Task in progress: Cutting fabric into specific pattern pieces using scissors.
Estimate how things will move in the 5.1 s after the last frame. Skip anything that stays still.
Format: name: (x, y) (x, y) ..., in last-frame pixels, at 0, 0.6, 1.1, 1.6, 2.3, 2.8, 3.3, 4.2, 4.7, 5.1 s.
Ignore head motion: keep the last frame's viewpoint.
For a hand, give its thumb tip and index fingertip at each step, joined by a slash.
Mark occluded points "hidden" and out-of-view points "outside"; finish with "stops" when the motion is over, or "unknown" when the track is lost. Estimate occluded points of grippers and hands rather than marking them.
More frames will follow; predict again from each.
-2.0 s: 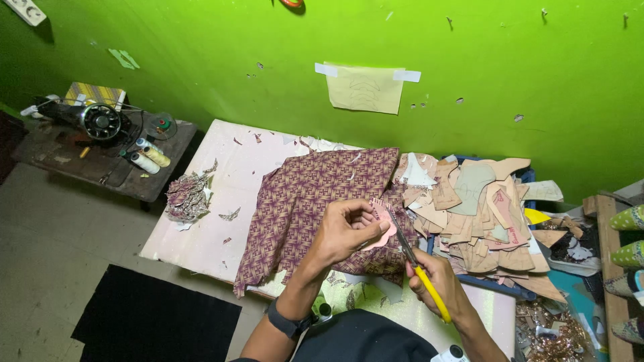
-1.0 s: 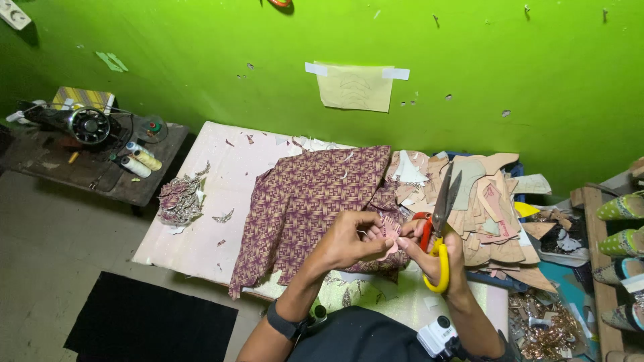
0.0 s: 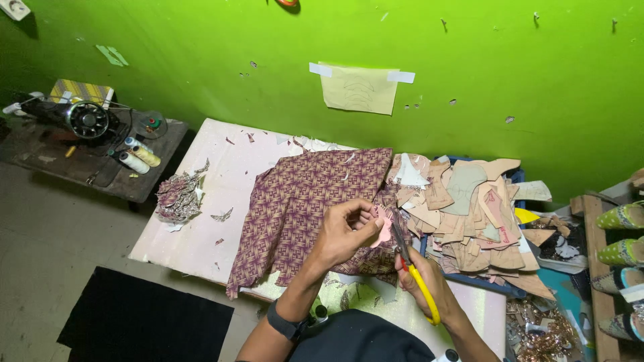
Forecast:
scissors with yellow and red handles: (410, 262) (406, 260) (409, 261) (406, 261) (406, 259) (406, 260) (429, 236) (431, 239) (423, 251) (406, 267)
pink pattern piece with fabric: (383, 226) (381, 228) (377, 229) (383, 233) (383, 232) (382, 234) (392, 246) (382, 222) (372, 208) (372, 209)
left hand: (380, 222)/(378, 216) (379, 223)/(376, 220) (376, 223)/(373, 220) (383, 229)/(381, 224) (381, 229)/(380, 220) (380, 231)/(377, 225) (382, 250)/(385, 246) (388, 236)/(383, 223) (381, 227)/(364, 203) (378, 226)/(358, 200)
right hand: (400, 270)/(399, 269) (409, 273)/(398, 272) (403, 276)/(411, 275) (399, 276)/(399, 271) (403, 278)/(399, 273) (402, 277)/(402, 278) (396, 245)/(410, 240) (398, 246)/(408, 243) (407, 258)/(415, 255) (402, 281)/(401, 280)

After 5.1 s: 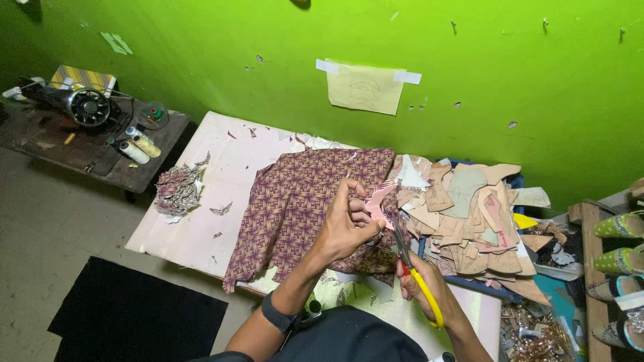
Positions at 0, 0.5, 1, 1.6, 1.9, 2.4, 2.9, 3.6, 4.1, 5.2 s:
scissors with yellow and red handles: (408, 264) (407, 263) (441, 232) (438, 225) (438, 224) (435, 226) (428, 244) (401, 263) (402, 262) (403, 257)
pink pattern piece with fabric: (376, 205) (373, 205) (391, 228) (388, 232) (388, 234) (389, 231) (374, 208) (374, 204) (376, 203) (380, 206)
left hand: (382, 222)/(363, 195) (377, 220)/(360, 193) (382, 248)/(380, 210) (382, 252)/(382, 210) (386, 251)/(385, 226) (385, 244)/(385, 229) (372, 222)/(368, 206) (373, 217)/(369, 200) (374, 214)/(367, 201) (380, 221)/(370, 205)
right hand: (403, 278)/(402, 277) (394, 274)/(403, 272) (400, 244)/(415, 237) (393, 239)/(406, 224) (400, 228)/(415, 225) (400, 225)/(418, 222) (407, 246)/(417, 245) (390, 269)/(395, 269) (393, 270)/(399, 272) (392, 270)/(402, 268)

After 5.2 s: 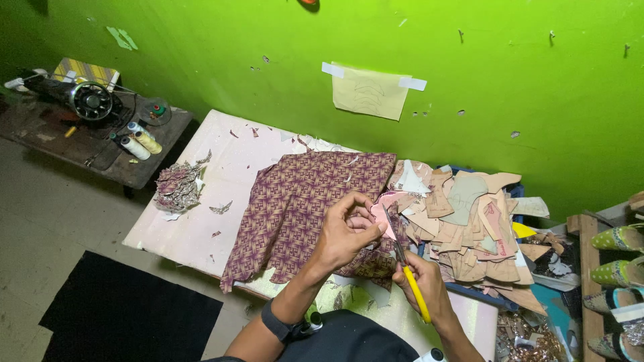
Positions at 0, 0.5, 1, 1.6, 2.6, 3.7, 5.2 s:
scissors with yellow and red handles: (404, 263) (405, 264) (406, 263) (408, 262) (404, 263) (454, 219) (425, 270)
pink pattern piece with fabric: (383, 212) (386, 216) (391, 221) (394, 224) (385, 218) (395, 228) (374, 216)
left hand: (383, 226)/(373, 210) (386, 231)/(378, 213) (391, 232)/(386, 218) (389, 225)/(388, 216) (378, 215)/(378, 203) (389, 227)/(391, 217) (370, 214)/(367, 210)
right hand: (393, 276)/(401, 274) (393, 276)/(401, 275) (398, 275)/(398, 268) (398, 273)/(395, 252) (392, 273)/(398, 262) (416, 224)/(425, 220) (416, 284)/(430, 270)

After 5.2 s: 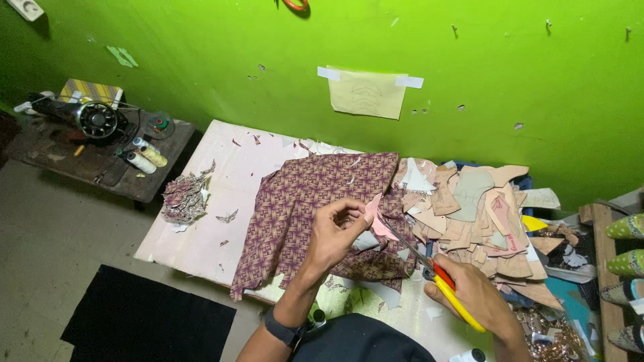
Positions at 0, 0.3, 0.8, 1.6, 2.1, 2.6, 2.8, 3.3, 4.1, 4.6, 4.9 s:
scissors with yellow and red handles: (431, 270) (427, 267) (420, 264) (431, 267) (424, 263) (427, 254) (425, 253) (421, 255) (430, 272) (423, 268) (421, 266)
pink pattern piece with fabric: (375, 218) (380, 221) (388, 229) (375, 219) (388, 228) (384, 223) (383, 222) (390, 230) (373, 216) stops
left hand: (370, 217)/(368, 213) (374, 220)/(372, 215) (381, 227)/(380, 222) (369, 217)/(368, 213) (381, 227)/(380, 223) (375, 220)/(376, 216) (375, 221)/(375, 215) (378, 229)/(381, 221) (362, 213)/(363, 208) (363, 215)/(363, 210) (366, 218)/(367, 213)
right hand: (422, 285)/(436, 270) (421, 283)/(435, 272) (410, 278)/(419, 260) (425, 286)/(437, 271) (409, 277)/(422, 255) (415, 274)/(436, 250) (412, 275)/(437, 247) (405, 271)/(427, 244) (423, 287)/(441, 272) (414, 285)/(434, 271) (413, 284)/(431, 268)

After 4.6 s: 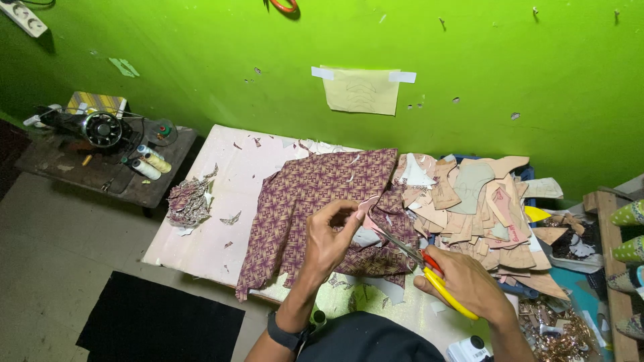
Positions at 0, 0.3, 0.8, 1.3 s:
scissors with yellow and red handles: (422, 262) (420, 260) (416, 256) (410, 253)
pink pattern piece with fabric: (367, 214) (369, 216) (383, 225) (388, 225)
left hand: (358, 212)/(359, 207) (361, 215)/(362, 210) (374, 225)/(375, 217) (381, 223)/(379, 219)
right hand: (413, 280)/(433, 265) (412, 278)/(430, 262) (400, 272)/(421, 252) (391, 267)/(413, 249)

